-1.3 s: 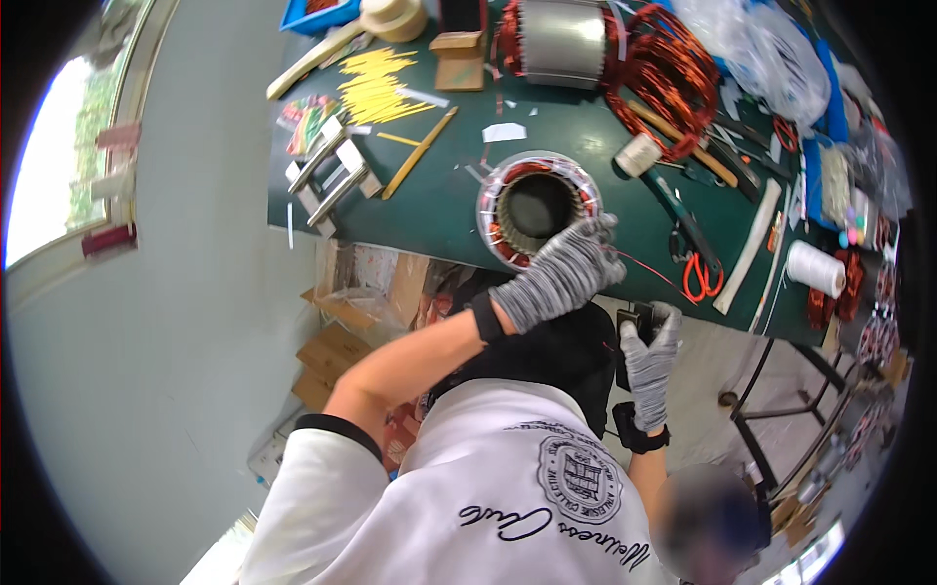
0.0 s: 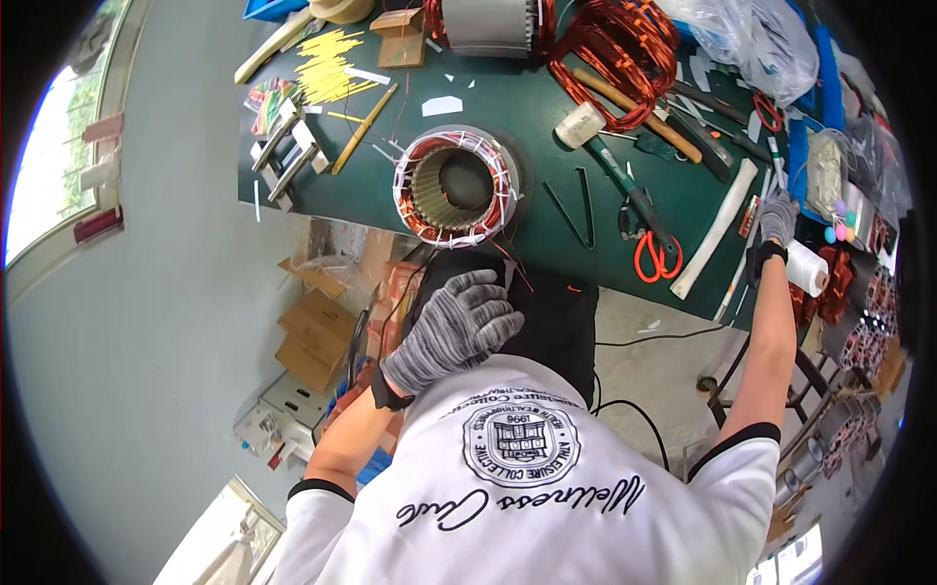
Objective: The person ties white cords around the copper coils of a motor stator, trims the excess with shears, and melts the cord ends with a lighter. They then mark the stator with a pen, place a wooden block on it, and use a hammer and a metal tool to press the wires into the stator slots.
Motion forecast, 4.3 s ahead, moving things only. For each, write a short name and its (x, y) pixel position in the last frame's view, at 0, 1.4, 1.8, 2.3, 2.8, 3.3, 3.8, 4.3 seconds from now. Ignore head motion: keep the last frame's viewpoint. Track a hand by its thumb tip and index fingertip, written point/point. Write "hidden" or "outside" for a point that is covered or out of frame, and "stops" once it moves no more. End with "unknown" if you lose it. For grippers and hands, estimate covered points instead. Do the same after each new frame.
copper-wound stator tied with white cord: (455, 186) (455, 186) (457, 188) (454, 187) (455, 182) (452, 184) (435, 162) (435, 162)
white marker pen with green tip: (777, 164) (544, 325) (445, 101) (396, 100) (520, 144) (506, 139) (568, 113) (545, 226)
small green marker cap: hidden hidden hidden hidden hidden hidden (399, 181) (487, 202)
left hand: (498, 334)/(516, 320) (550, 352)/(568, 315) (483, 241)/(484, 215) (488, 243)/(485, 214) (477, 248)/(480, 218) (472, 252)/(475, 217) (378, 165)/(419, 127) (475, 219)/(522, 92)
right hand: (771, 196)/(779, 189) (584, 308)/(587, 307) (498, 109)/(505, 107) (470, 126)/(477, 125) (551, 180)/(555, 169) (528, 185)/(532, 176) (649, 129)/(598, 134) (581, 207)/(560, 198)

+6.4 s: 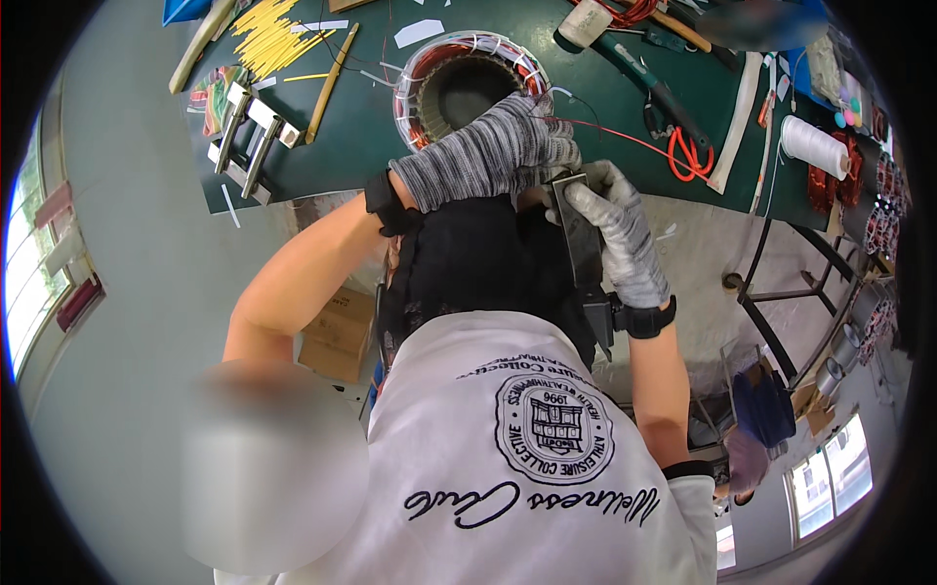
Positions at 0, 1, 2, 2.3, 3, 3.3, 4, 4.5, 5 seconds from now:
dark V-shaped metal scraper: (580, 237) (587, 219) (586, 250) (581, 245) (588, 253) (579, 238) (623, 236) (626, 268) (632, 284)
left hand: (545, 171)/(568, 162) (538, 175)/(558, 161) (530, 180)/(559, 168) (533, 179)/(563, 163) (539, 172)/(561, 162) (540, 170)/(557, 158) (536, 196)/(551, 185) (570, 156)/(599, 137) (557, 184)/(595, 175)
right hand: (578, 196)/(572, 188) (576, 206)/(594, 195) (576, 198)/(578, 199) (577, 197)/(577, 197) (600, 192)/(573, 193) (593, 182)/(563, 184) (604, 217)/(620, 210) (630, 228)/(618, 209) (617, 229)/(623, 225)

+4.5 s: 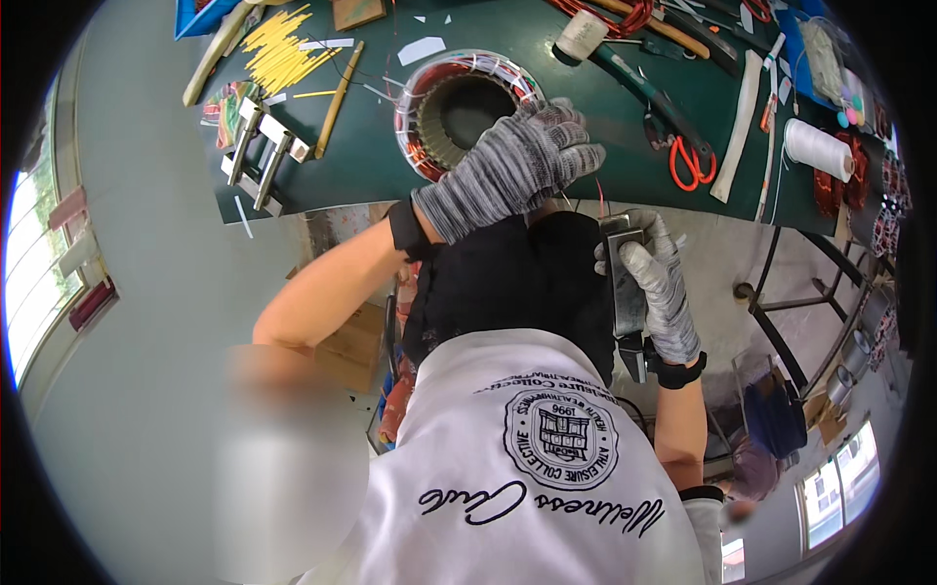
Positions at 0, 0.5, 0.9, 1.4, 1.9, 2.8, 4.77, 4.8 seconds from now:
dark V-shaped metal scraper: (627, 281) (633, 297) (610, 268) (607, 264) (603, 232) (614, 283) (601, 200) (608, 220)
left hand: (570, 169)/(597, 149) (559, 197)/(596, 188) (566, 203)/(603, 197) (559, 187)/(585, 174) (567, 181)/(588, 172) (560, 185)/(582, 175) (561, 183)/(587, 172) (563, 187)/(590, 177)
right hand: (629, 240)/(620, 221) (617, 242)/(624, 237) (604, 219)/(609, 225) (602, 205)/(599, 211) (595, 218)/(611, 201) (617, 228)/(605, 231) (592, 214)/(613, 218) (595, 219)/(616, 223)

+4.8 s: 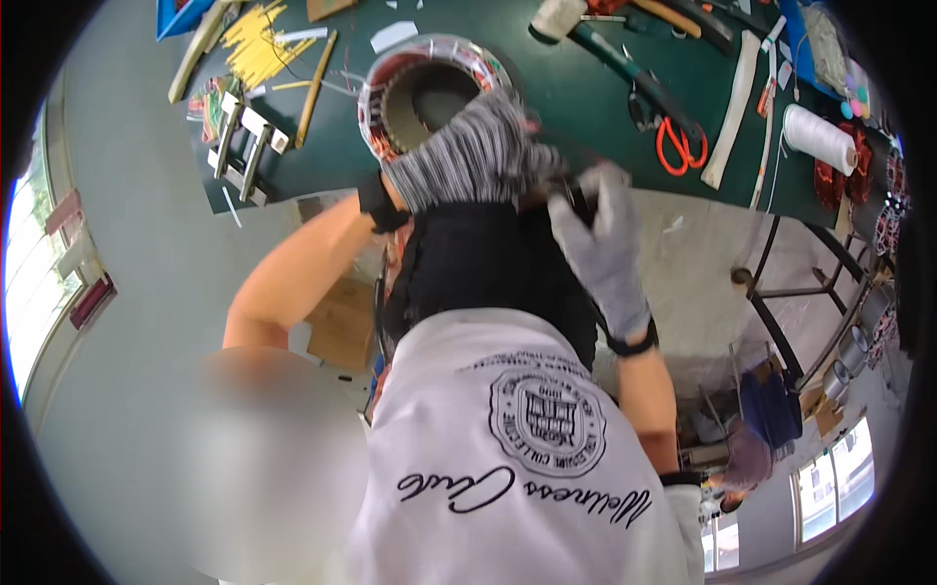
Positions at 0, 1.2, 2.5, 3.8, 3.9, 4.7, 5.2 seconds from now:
dark V-shaped metal scraper: (577, 203) (634, 272) (569, 273) (570, 252) (584, 273) (561, 231) (565, 263)
left hand: (532, 170)/(560, 159) (496, 243)/(500, 235) (522, 193)/(546, 177) (517, 187)/(540, 181) (516, 189)/(540, 181) (520, 195)/(538, 182) (518, 186)/(537, 179)
right hand: (564, 202)/(586, 206) (628, 231)/(646, 221) (552, 233)/(576, 221) (565, 196)/(569, 199) (571, 213)/(573, 216) (560, 231)/(565, 215) (558, 211)/(577, 214)

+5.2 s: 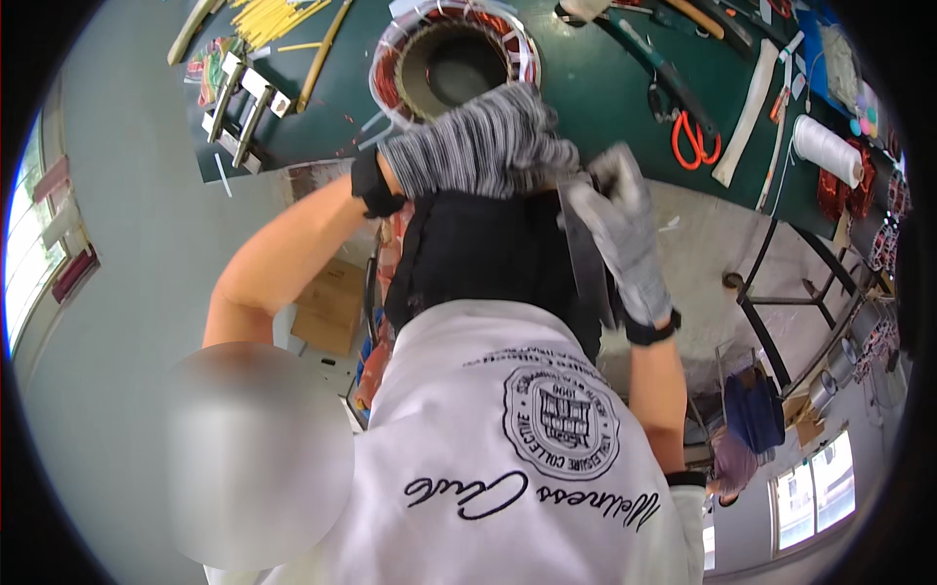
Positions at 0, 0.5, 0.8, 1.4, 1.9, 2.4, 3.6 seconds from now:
dark V-shaped metal scraper: (583, 246) (595, 238) (595, 245) (587, 211) (593, 252) (590, 187) (666, 250)
left hand: (539, 161)/(559, 156) (551, 170)/(561, 158) (541, 164)/(562, 159) (539, 169)/(561, 166) (541, 163)/(564, 159) (540, 160)/(560, 154) (375, 263)/(380, 233)
right hand: (578, 191)/(598, 195) (594, 182)/(575, 188) (593, 186)/(588, 191) (582, 213)/(597, 188) (584, 192)/(594, 193) (574, 193)/(595, 188) (680, 220)/(679, 194)

